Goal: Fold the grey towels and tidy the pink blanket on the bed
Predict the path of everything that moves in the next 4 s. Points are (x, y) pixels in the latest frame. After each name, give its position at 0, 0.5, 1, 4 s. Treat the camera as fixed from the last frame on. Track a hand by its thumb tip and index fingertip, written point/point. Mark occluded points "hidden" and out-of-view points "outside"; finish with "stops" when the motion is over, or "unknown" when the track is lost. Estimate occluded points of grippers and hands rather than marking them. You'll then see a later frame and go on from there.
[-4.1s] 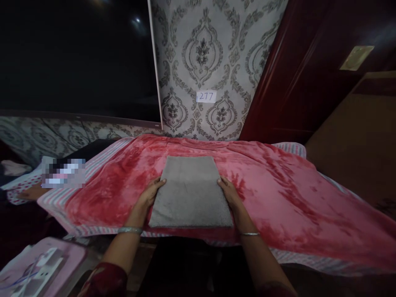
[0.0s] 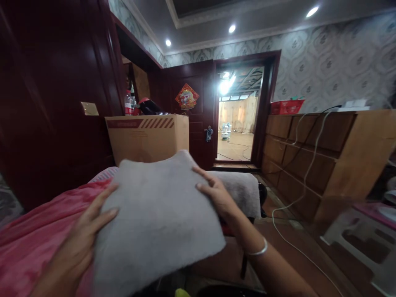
folded grey towel: (158, 219) (229, 185) (228, 185) (202, 192)
left hand: (133, 197)/(128, 181) (203, 172)/(202, 161) (201, 171)/(202, 162) outside
right hand: (195, 187)/(192, 169) (250, 173)/(248, 163) (248, 172)/(246, 163) (186, 220)/(180, 205)

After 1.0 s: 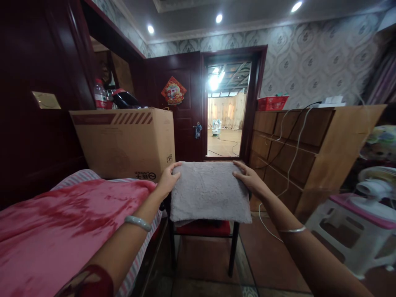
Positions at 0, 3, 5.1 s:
folded grey towel: (209, 190) (179, 200) hidden
right hand: (232, 173)/(231, 163) (159, 235)/(153, 217) outside

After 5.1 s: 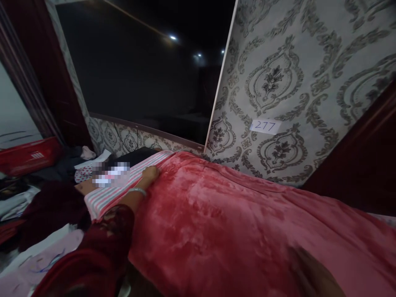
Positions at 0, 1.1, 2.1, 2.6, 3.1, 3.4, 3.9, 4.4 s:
pink fleece blanket: (254, 235) (246, 229) (260, 238) (251, 229) (246, 222) stops
left hand: (160, 169)/(157, 172) (142, 183)/(139, 186) (123, 195)/(117, 200) (158, 168)/(153, 172) (161, 163)/(157, 166) (171, 159)/(171, 157) (172, 158)/(174, 155) (161, 166)/(158, 167)
right hand: (290, 260)/(282, 243) (259, 225)/(259, 213) (260, 220)/(260, 211) (259, 221)/(259, 212) (260, 224)/(260, 213) (260, 225)/(259, 215) (261, 227)/(260, 215) (260, 223)/(260, 213)

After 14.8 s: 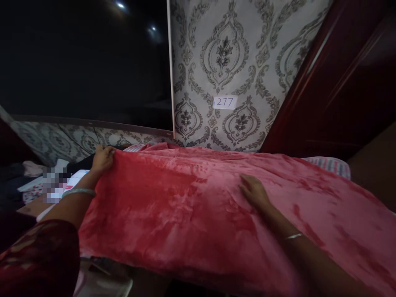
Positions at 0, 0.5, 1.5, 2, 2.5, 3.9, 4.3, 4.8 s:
pink fleece blanket: (226, 210) (220, 214) (223, 222) (253, 206) (245, 214) (214, 204) (210, 206) (211, 212)
right hand: (241, 184)/(239, 176) (212, 182)/(213, 174) (255, 161)/(250, 161) (336, 140)/(325, 132) (300, 136)/(296, 133) (223, 167)/(221, 162) (185, 181)/(180, 177) (170, 238)/(163, 223)

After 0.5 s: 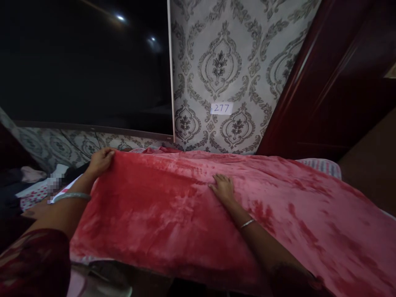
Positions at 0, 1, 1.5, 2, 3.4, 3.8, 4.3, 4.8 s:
pink fleece blanket: (220, 214) (222, 220) (248, 201) (241, 209) (214, 205) (210, 206) (211, 211) (216, 215)
right hand: (211, 184)/(212, 177) (251, 162)/(247, 162) (318, 142)/(309, 135) (288, 139)/(285, 136) (222, 170)/(219, 165) (185, 183)/(181, 179) (172, 238)/(166, 223) (173, 238)/(167, 239)

